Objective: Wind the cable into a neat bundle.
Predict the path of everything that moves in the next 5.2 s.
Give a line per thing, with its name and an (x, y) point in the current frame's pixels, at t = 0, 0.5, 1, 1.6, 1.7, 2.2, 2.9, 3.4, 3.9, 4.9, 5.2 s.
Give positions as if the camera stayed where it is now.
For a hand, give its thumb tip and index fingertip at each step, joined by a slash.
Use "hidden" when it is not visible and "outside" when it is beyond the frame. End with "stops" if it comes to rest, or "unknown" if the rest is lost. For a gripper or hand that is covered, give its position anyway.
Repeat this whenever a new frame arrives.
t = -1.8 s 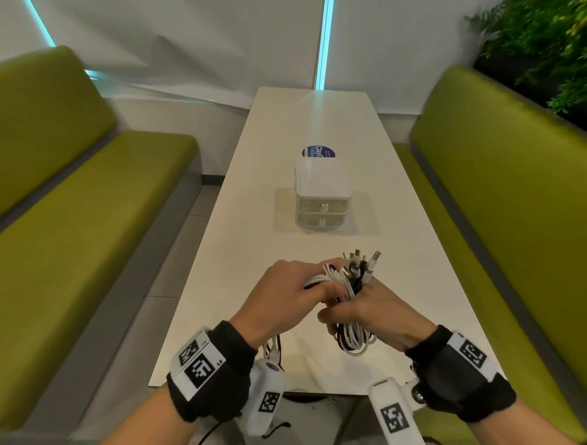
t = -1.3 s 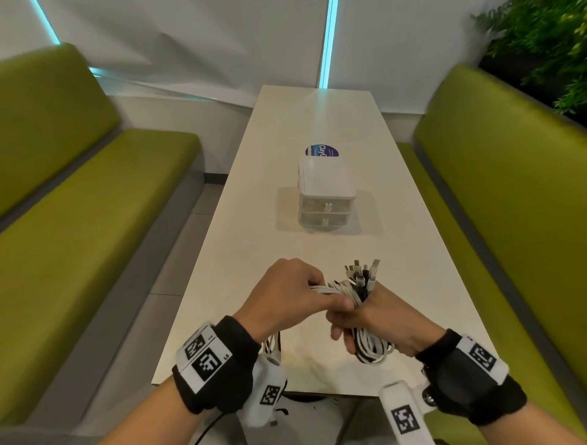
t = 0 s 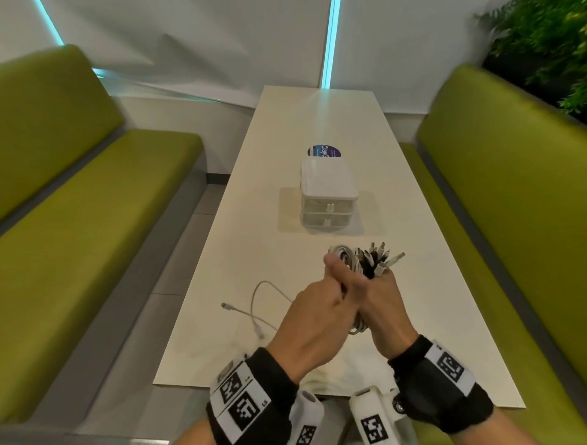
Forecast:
bundle of white and black cables: (360, 275) (369, 272) (367, 274) (367, 279) (365, 279) (369, 269) (367, 272) (331, 296) (332, 292) (347, 290) (350, 289)
left hand: (374, 273)/(369, 298) (408, 321)/(360, 309) (353, 289)/(326, 239) (356, 285)/(350, 260) (356, 282)/(360, 268) (360, 290)/(348, 250) (325, 332)/(291, 339) (313, 311)/(304, 325) (315, 304)/(308, 315) (321, 287)/(318, 291) (323, 277)/(322, 283)

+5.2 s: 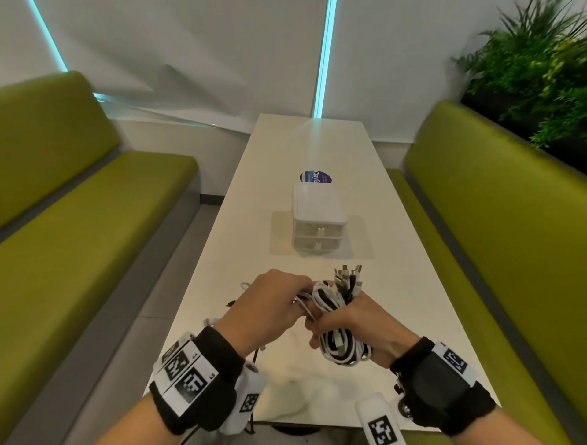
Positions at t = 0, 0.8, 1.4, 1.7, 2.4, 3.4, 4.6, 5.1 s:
bundle of white and black cables: (338, 315) (350, 299) (359, 285) (352, 287) (356, 289) (355, 300) (334, 299) (346, 300)
left hand: (312, 302)/(311, 308) (321, 284)/(316, 299) (303, 276)/(312, 257) (323, 280)/(330, 265) (335, 309)/(347, 319) (303, 341)/(301, 358) (306, 290)/(312, 286) (297, 280)/(308, 269)
right hand: (311, 331)/(302, 315) (326, 313)/(326, 306) (336, 269)/(345, 274) (328, 268)/(333, 278) (323, 277)/(334, 281) (321, 302)/(317, 272) (316, 313)/(311, 274) (317, 292)/(330, 290)

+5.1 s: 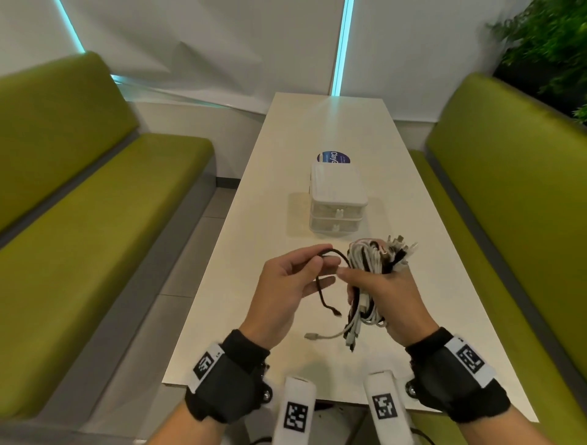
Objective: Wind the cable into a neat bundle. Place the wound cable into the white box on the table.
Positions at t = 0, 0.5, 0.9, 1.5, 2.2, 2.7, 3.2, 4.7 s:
bundle of white and black cables: (369, 280) (368, 279) (391, 268) (388, 240) (375, 279) (368, 276) (365, 267) (323, 303)
white plastic drawer box: (338, 198) (338, 198) (338, 198) (343, 192) (333, 259) (329, 264) (330, 259) (320, 257)
left hand: (318, 260)/(329, 249) (320, 252)/(330, 237) (359, 288)/(371, 306) (335, 212)/(334, 189) (312, 283)/(326, 254) (343, 308)/(320, 312) (333, 316)/(317, 321) (314, 333)/(324, 330)
right hand: (338, 272)/(352, 270) (344, 284)/(349, 257) (368, 256)/(379, 254) (372, 238)/(379, 244) (357, 282)/(360, 274) (353, 278)/(361, 268) (351, 265)/(355, 249) (328, 314)/(331, 306)

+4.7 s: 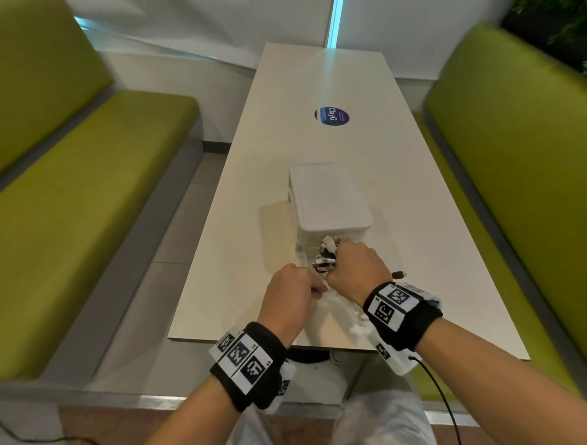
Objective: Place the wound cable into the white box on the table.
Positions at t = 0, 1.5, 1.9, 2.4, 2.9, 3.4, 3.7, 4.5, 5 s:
bundle of white and black cables: (328, 257) (348, 271) (344, 259) (341, 247) (331, 246) (330, 245) (330, 243) (338, 249) (333, 248)
left hand: (320, 285)/(330, 283) (323, 268)/(329, 259) (323, 276)/(334, 250) (322, 281)/(334, 259) (326, 274)/(329, 263) (324, 269)/(334, 243) (324, 270)/(326, 261) (331, 270)/(331, 263) (323, 256)/(316, 260)
right hand: (334, 268)/(336, 261) (335, 281)/(341, 273) (336, 262)/(339, 264) (337, 250)/(349, 242) (335, 250)/(349, 240) (334, 252)/(353, 239) (334, 243)/(358, 238) (329, 269)/(354, 236) (332, 265)/(354, 241)

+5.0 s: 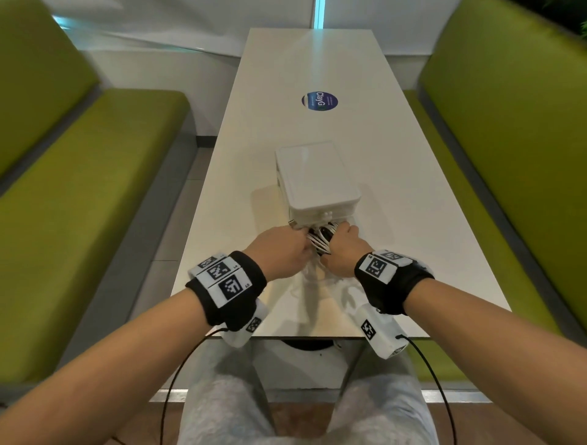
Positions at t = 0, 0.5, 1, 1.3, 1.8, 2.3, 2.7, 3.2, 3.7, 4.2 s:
left hand: (309, 246)/(304, 250) (333, 266)/(330, 248) (325, 267)/(315, 238) (305, 236)/(318, 236) (310, 214)/(319, 181) (302, 215)/(319, 182) (309, 237)/(316, 183) (315, 233)/(320, 185) (325, 241)/(323, 189) (326, 240)/(324, 190)
right hand: (321, 254)/(342, 228) (326, 251)/(341, 232) (324, 253)/(339, 231) (319, 252)/(339, 227) (315, 244)/(336, 225) (318, 240)/(334, 224) (302, 237)/(333, 224) (318, 254)/(337, 231) (321, 274)/(332, 239) (344, 256)/(320, 237)

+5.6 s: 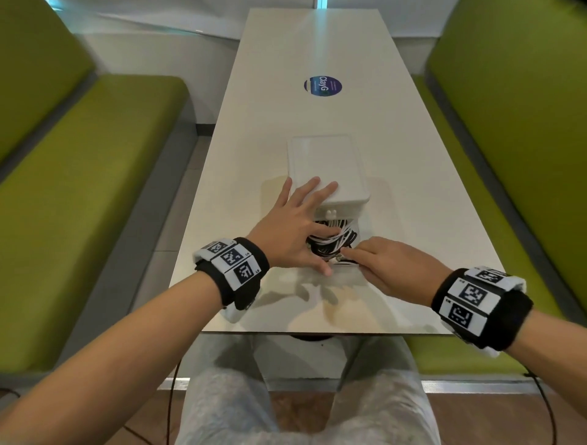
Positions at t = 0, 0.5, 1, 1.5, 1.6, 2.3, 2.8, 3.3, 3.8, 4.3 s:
left hand: (335, 270)/(339, 228) (337, 267)/(337, 231) (341, 255)/(337, 228) (341, 255)/(333, 230) (342, 255)/(333, 229) (328, 258)/(331, 229) (333, 257)/(334, 231) (330, 268)/(329, 228) (330, 257)/(328, 240) (321, 258)/(328, 236)
right hand: (365, 271)/(347, 254) (349, 264)/(341, 257) (371, 262)/(346, 242) (354, 240)/(348, 235) (351, 242)/(346, 235) (347, 249)/(349, 236) (341, 252)/(343, 244) (343, 273)/(341, 251) (358, 259)/(341, 235) (362, 256)/(351, 240)

